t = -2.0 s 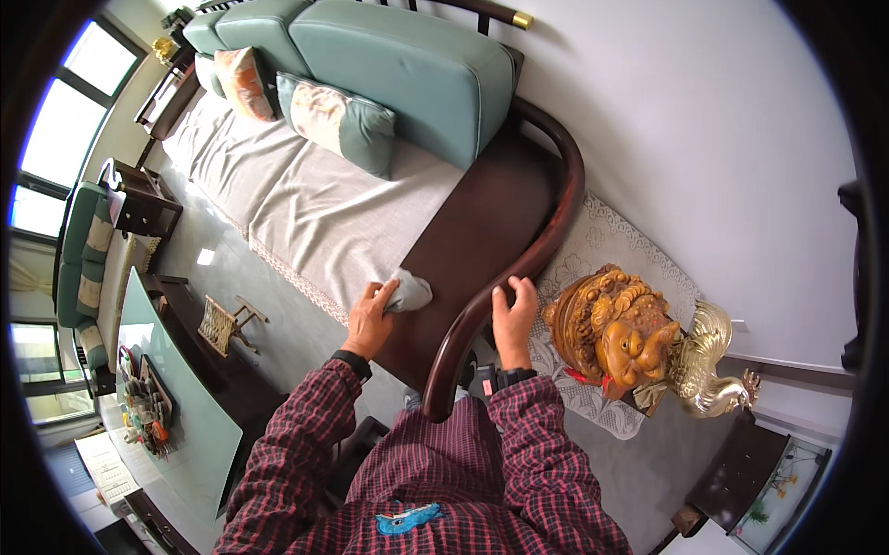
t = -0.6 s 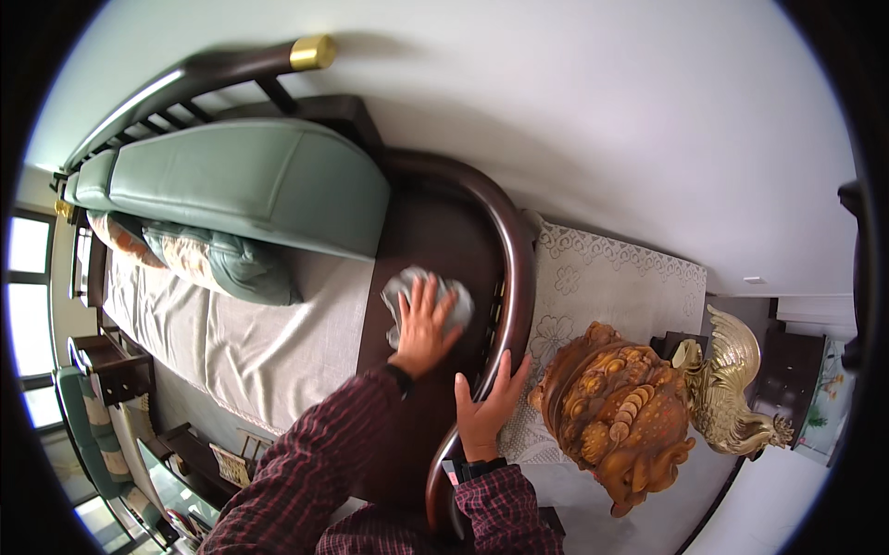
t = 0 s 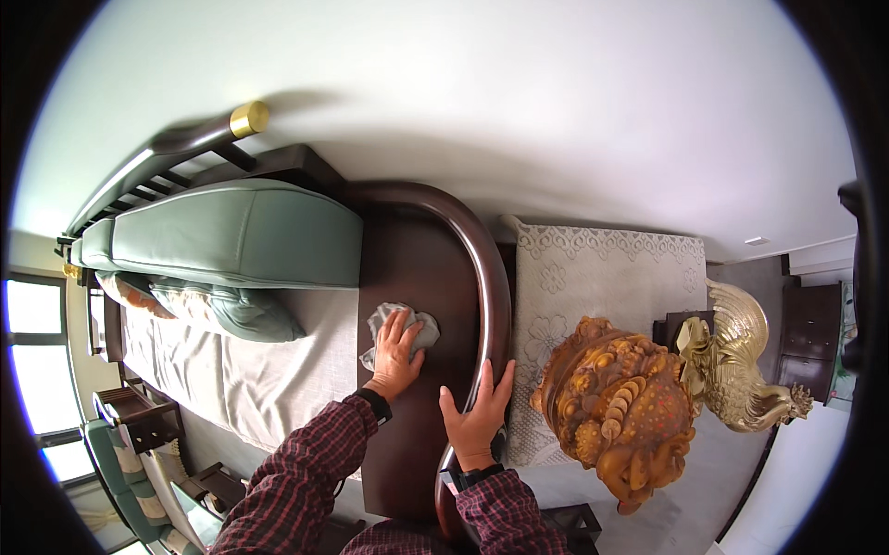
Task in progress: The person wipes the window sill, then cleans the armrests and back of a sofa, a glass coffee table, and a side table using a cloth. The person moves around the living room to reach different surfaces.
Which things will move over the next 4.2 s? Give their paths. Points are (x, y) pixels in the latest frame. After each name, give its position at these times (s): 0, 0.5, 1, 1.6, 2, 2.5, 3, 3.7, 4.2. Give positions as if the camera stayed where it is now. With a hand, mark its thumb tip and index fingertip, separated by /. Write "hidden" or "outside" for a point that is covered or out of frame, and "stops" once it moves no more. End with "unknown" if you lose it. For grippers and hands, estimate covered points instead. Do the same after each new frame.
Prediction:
grey cleaning cloth: (401, 330) (476, 222) (493, 354) (442, 471) (456, 491) (374, 486) (431, 500) (309, 541) (178, 525)
left hand: (419, 343)/(417, 312) (501, 249)/(499, 223) (501, 395)/(508, 371) (472, 499)/(474, 473) (485, 521)/(485, 507) (388, 505)/(388, 494) (440, 517)/(454, 508) (316, 545)/(297, 534) (176, 526)/(157, 505)
right hand: (445, 390)/(488, 360) (467, 387)/(493, 362) (500, 406)/(510, 379) (476, 424)/(494, 399) (475, 434)/(490, 406) (449, 478)/(486, 452) (450, 476)/(490, 454) (417, 495)/(429, 475) (230, 537)/(228, 521)

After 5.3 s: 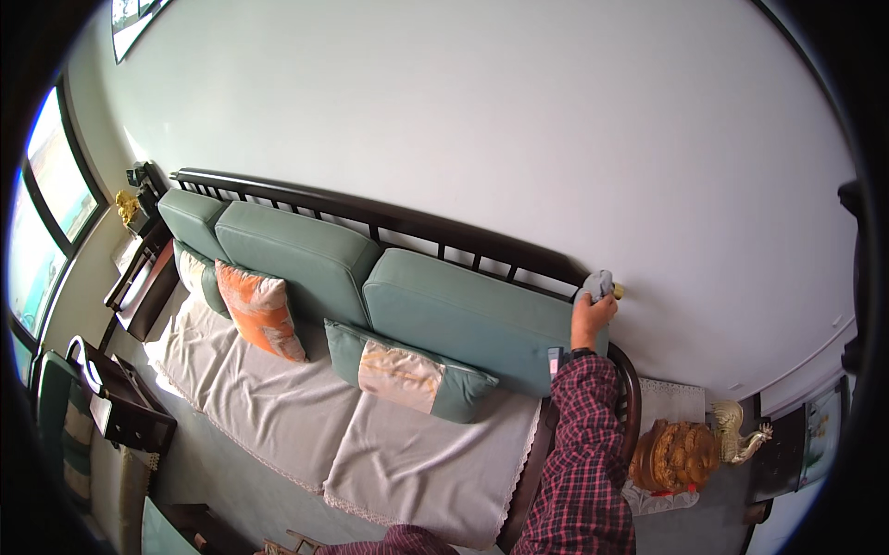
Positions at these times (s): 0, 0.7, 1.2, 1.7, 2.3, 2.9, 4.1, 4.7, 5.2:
grey cleaning cloth: (597, 289) (487, 229) (417, 209) (370, 199) (327, 187) (281, 173) (252, 162) (245, 147) (235, 154)
left hand: outside/(266, 554) outside outside (217, 500)/(216, 497) (193, 512)/(191, 513) (164, 452)/(165, 453) (157, 397)/(160, 403) (166, 378)/(165, 380) (154, 384)/(151, 384)
right hand: (586, 295)/(606, 289) (485, 251)/(483, 231) (411, 230)/(410, 210) (351, 217)/(370, 196) (326, 202)/(322, 183) (279, 185)/(280, 170) (252, 168)/(253, 157) (242, 148)/(245, 139) (234, 159)/(236, 148)

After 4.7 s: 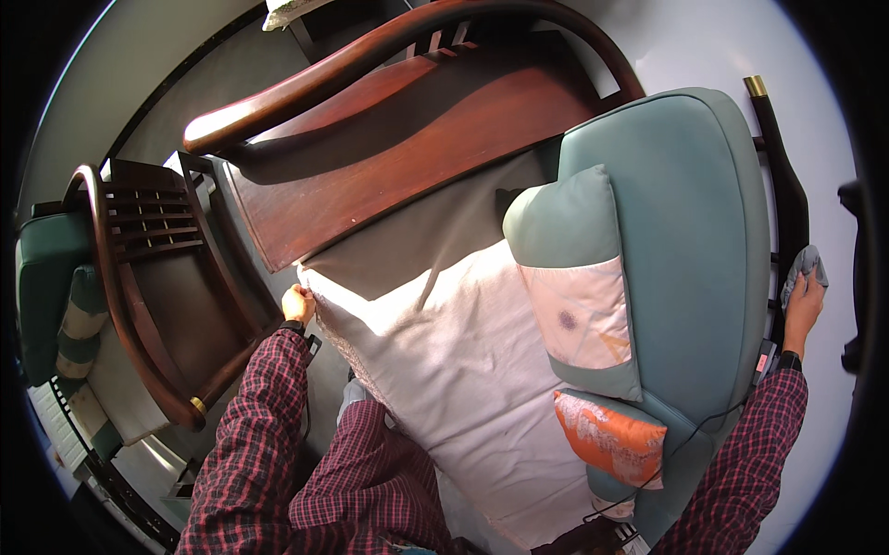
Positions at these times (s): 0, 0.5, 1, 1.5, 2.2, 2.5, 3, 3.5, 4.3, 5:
grey cleaning cloth: (804, 272) (800, 269) (763, 147) (764, 130) (453, 21) (571, 33) (541, 36) (491, 80) (487, 105) (505, 124)
left hand: (310, 293)/(306, 295) (282, 307)/(274, 301) (244, 359)/(238, 354) (251, 136)/(239, 110) (361, 117)/(356, 64) (355, 118)/(350, 66) (355, 120)/(348, 68) (350, 118)/(346, 65) stops
right hand: (805, 273)/(814, 264) (795, 272)/(806, 260) (750, 156)/(763, 137) (749, 132)/(759, 119) (435, 21)/(453, 12) (568, 32)/(581, 33) (541, 40)/(560, 32) (472, 82)/(492, 71) (462, 110)/(483, 97) (459, 136)/(499, 110)

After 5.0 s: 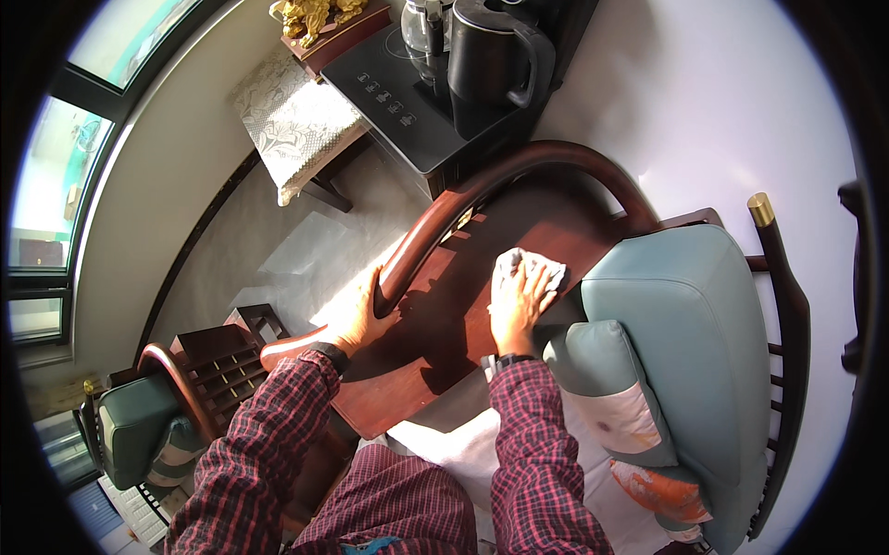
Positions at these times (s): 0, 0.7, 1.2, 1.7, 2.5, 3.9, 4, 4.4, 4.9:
grey cleaning cloth: (528, 275) (435, 319) (367, 379) (380, 401) (383, 396) (362, 301) (359, 307) (365, 289) (396, 256)
left hand: (397, 314)/(377, 264) (357, 319)/(341, 289) (309, 329)/(310, 325) (311, 330)/(310, 328) (314, 391)/(283, 357) (372, 319)/(368, 291) (360, 328)/(358, 299) (368, 317)/(373, 283) (403, 290)/(426, 253)
right hand: (491, 295)/(520, 263) (422, 339)/(423, 312) (368, 398)/(357, 380) (380, 418)/(368, 406) (390, 409)/(390, 385) (477, 342)/(513, 302) (474, 343)/(511, 303) (469, 345)/(506, 305) (464, 346)/(503, 307)

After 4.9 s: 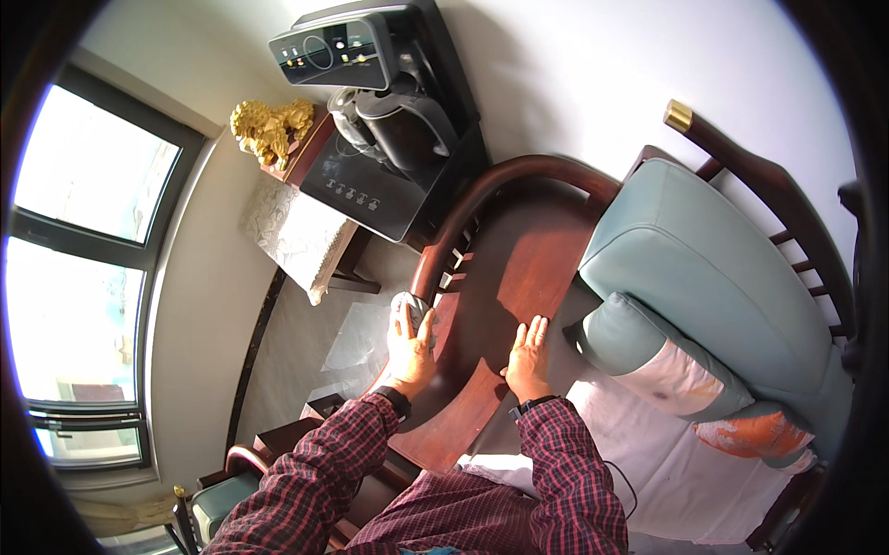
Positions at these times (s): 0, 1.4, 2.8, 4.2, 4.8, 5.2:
grey cleaning cloth: (411, 314) (495, 175) (348, 418) outside (386, 544) outside
left hand: (428, 340)/(433, 303) (495, 211)/(512, 179) (365, 430)/(342, 406) outside (408, 548)/(378, 541) outside
right hand: (503, 370)/(524, 324) (502, 375)/(524, 328) (476, 442)/(478, 414) (366, 524)/(367, 516) (296, 513)/(296, 508) (270, 445)/(262, 426)

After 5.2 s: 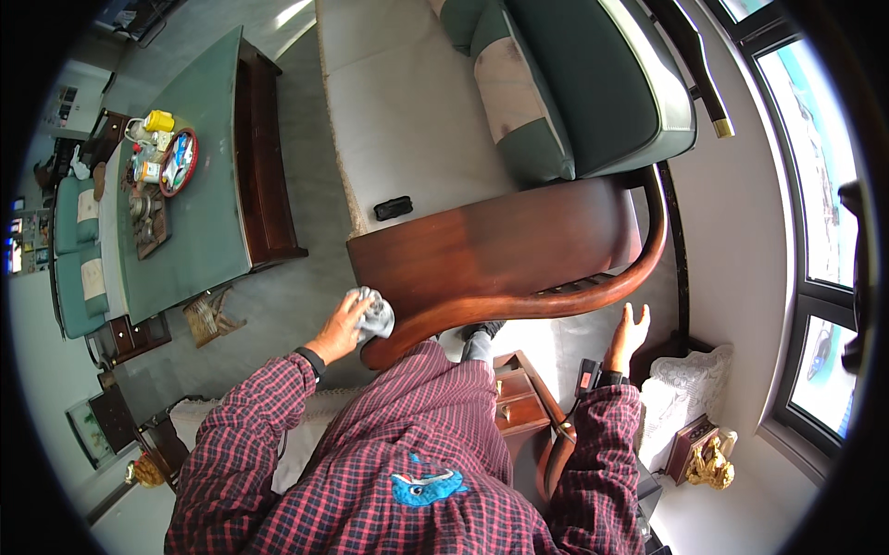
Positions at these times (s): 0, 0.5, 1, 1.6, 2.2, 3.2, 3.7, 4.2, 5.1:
grey cleaning cloth: (372, 314) (475, 239) (602, 208) (608, 247) (434, 275) (459, 272) (394, 305) (422, 240) (365, 310)
left hand: (358, 329)/(374, 298) (456, 260)/(485, 237) (587, 221)/(611, 208) (596, 263)/(614, 252) (419, 289)/(453, 284) (440, 289)/(469, 281) (377, 321)/(396, 317) (404, 260)/(429, 248) (348, 324)/(370, 324)
right hand: (627, 304)/(645, 305) (630, 264)/(648, 270) (629, 270)/(647, 272) (631, 270)/(648, 272) (637, 269)/(652, 271) (643, 267)/(656, 270) (646, 267)/(660, 270) (651, 268)/(666, 271) (652, 268)/(667, 271)

